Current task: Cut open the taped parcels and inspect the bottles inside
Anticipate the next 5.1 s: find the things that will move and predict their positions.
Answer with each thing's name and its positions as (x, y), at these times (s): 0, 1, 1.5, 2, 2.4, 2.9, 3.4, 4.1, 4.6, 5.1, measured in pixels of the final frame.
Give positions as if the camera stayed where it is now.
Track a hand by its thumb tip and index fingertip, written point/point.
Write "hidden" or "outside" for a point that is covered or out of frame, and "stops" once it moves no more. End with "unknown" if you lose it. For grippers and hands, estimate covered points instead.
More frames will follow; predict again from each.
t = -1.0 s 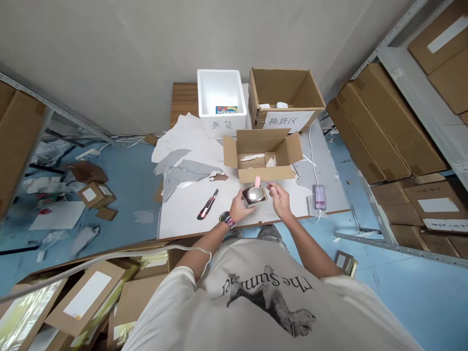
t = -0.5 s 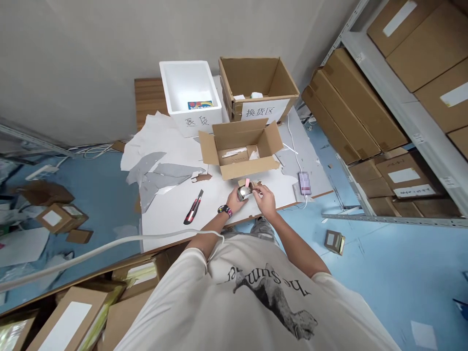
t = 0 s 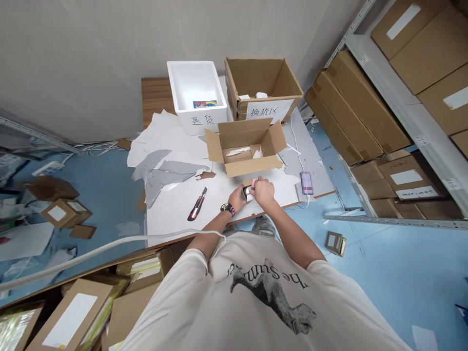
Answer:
pink bottle with steel lid: (249, 191) (249, 188) (252, 185) (268, 176) (255, 177) (253, 175) (253, 174) (258, 174) (268, 173) (262, 176)
left hand: (251, 199)/(247, 187) (251, 199)/(248, 186) (251, 197)/(247, 187) (235, 190)/(235, 181) (243, 179)/(256, 181) (241, 181)/(259, 186) (244, 185)/(254, 176) (250, 189)/(257, 179) (257, 189)/(253, 175) (256, 194)/(250, 179)
right hand: (254, 188)/(255, 187) (249, 194)/(252, 188) (251, 190)/(254, 181) (279, 170)/(282, 162) (275, 156)/(265, 150) (269, 159)/(261, 142) (264, 158)/(254, 147) (271, 159)/(255, 155) (278, 166)/(282, 149) (263, 179)/(265, 163)

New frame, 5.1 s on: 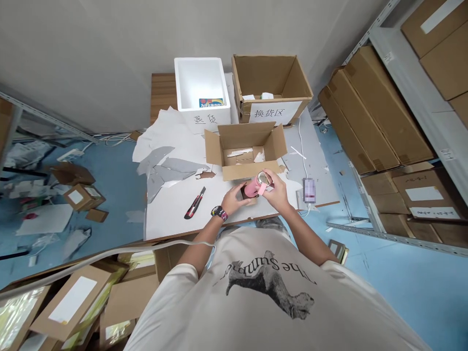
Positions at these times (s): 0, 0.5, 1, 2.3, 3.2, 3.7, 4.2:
pink bottle with steel lid: (257, 184) (249, 192) (248, 191) (248, 196) (250, 195) hidden hidden
right hand: (257, 187)/(262, 171) (249, 197)/(246, 184) (252, 194)/(248, 184) (255, 196)/(243, 190) (254, 200)/(261, 194) (264, 195)/(262, 191) (257, 199)/(257, 192)

